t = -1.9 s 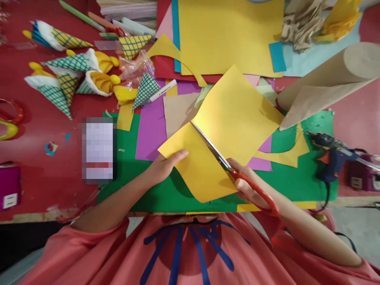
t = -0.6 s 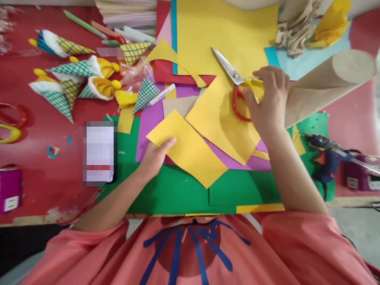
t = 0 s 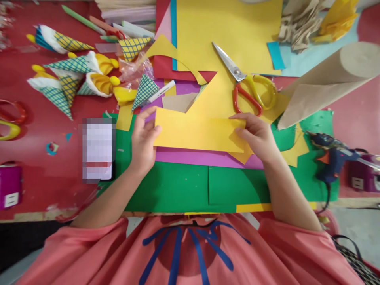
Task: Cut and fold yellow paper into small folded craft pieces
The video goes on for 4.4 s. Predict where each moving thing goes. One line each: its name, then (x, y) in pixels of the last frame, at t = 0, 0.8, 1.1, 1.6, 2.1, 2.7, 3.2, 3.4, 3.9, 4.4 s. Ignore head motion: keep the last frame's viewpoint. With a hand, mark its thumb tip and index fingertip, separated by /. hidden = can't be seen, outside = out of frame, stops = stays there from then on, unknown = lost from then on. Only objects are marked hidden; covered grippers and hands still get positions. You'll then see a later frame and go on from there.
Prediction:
yellow paper strip: (199, 131) (201, 137) (203, 140) (198, 146) (197, 146) (198, 149) (200, 146) (200, 147) (201, 152) (203, 161)
left hand: (162, 125)/(153, 103) (189, 155)/(192, 131) (187, 159)/(194, 149) (188, 162)/(193, 150) (187, 162)/(192, 148) (184, 152)/(186, 151) (191, 156)/(195, 151) (193, 164)/(199, 159) (192, 165)/(198, 156) (192, 168)/(203, 156)
right hand: (236, 129)/(230, 119) (207, 144)/(205, 122) (210, 153)/(206, 137) (203, 157)/(200, 143) (202, 162)/(200, 145) (203, 168)/(202, 160) (205, 163)/(196, 157) (208, 161)/(200, 157) (211, 158)/(204, 154) (209, 159)/(204, 154)

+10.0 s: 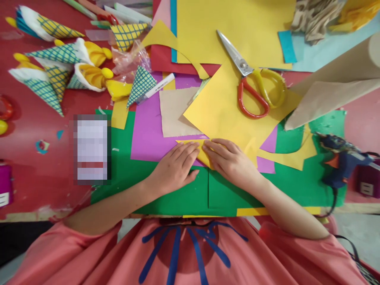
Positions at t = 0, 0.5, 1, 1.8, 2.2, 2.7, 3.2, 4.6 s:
yellow paper strip: (205, 156) (204, 154) (204, 154) (206, 156) (206, 156) (204, 156) (203, 154) (206, 105)
left hand: (197, 169)/(199, 151) (186, 159)/(186, 148) (183, 160)/(185, 148) (187, 177)/(205, 161) (189, 178)/(208, 163) (186, 156)/(183, 138) (187, 163)/(188, 150) (197, 143)/(193, 140)
right hand: (212, 159)/(202, 148) (211, 158)/(202, 148) (212, 158)/(201, 149) (214, 159)/(200, 148) (213, 159)/(200, 148) (209, 162)/(201, 150) (203, 166)/(203, 147) (242, 132)/(262, 96)

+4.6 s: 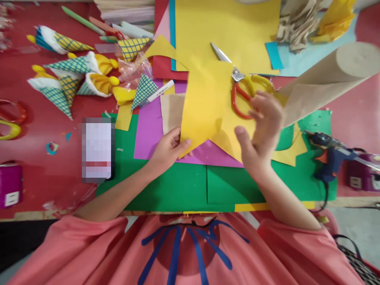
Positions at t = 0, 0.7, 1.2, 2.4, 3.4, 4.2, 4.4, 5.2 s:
yellow paper strip: (202, 107) (197, 122) (199, 125) (195, 160) (196, 163) (196, 163) (196, 163) (195, 158)
left hand: (195, 140)/(192, 139) (188, 144)/(183, 128) (188, 147)/(190, 140) (192, 144)/(193, 140) (192, 144)/(194, 142) (191, 143)/(194, 139) (191, 143)/(193, 139) (187, 140)/(190, 136)
right hand: (233, 128)/(248, 97) (206, 143)/(206, 126) (204, 148)/(205, 130) (202, 145)/(203, 141) (203, 145)/(202, 143) (203, 142)/(202, 143) (203, 142)/(202, 143) (205, 140)/(206, 141)

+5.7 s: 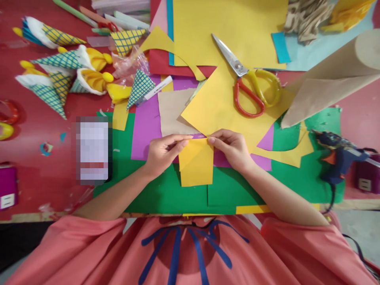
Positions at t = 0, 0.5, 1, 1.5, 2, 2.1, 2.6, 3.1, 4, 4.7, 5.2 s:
yellow paper strip: (197, 160) (195, 165) (196, 168) (198, 168) (199, 169) (200, 169) (195, 167) (191, 164) (192, 162) (196, 163) (196, 170)
left hand: (187, 143)/(189, 137) (190, 147)/(193, 143) (194, 150)/(196, 148) (193, 149)/(195, 149) (192, 148)/(192, 153) (191, 147)/(192, 153) (190, 146)/(187, 152) (190, 144)/(187, 148) (188, 142)/(183, 146) (185, 140)/(181, 149) (190, 146)/(185, 154)
right hand: (208, 138)/(208, 143) (203, 144)/(203, 146) (200, 149)/(198, 150) (202, 148)/(199, 150) (202, 148)/(199, 150) (202, 148)/(200, 150) (201, 146)/(201, 149) (204, 142)/(206, 147) (205, 143)/(208, 147) (207, 138)/(210, 145) (205, 145)/(206, 150)

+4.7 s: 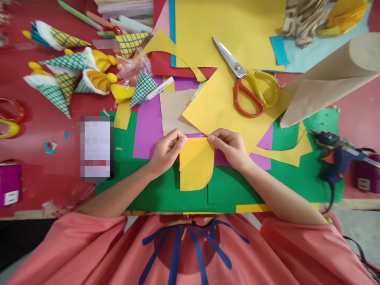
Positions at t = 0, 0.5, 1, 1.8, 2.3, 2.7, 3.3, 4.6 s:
yellow paper strip: (197, 162) (197, 168) (198, 169) (194, 158) (194, 160) (197, 150) (192, 149) (181, 146)
left hand: (186, 139)/(182, 147) (191, 144)/(186, 153) (192, 146)/(187, 155) (181, 135)/(175, 144) (181, 134)/(181, 143) (192, 149)/(198, 139) (187, 141)/(192, 131) (179, 143)/(182, 128)
right hand: (208, 136)/(210, 144) (205, 143)/(206, 149) (202, 147)/(204, 152) (211, 137)/(213, 144) (204, 147)/(203, 146) (207, 141)/(207, 135) (246, 99)/(246, 82) unknown

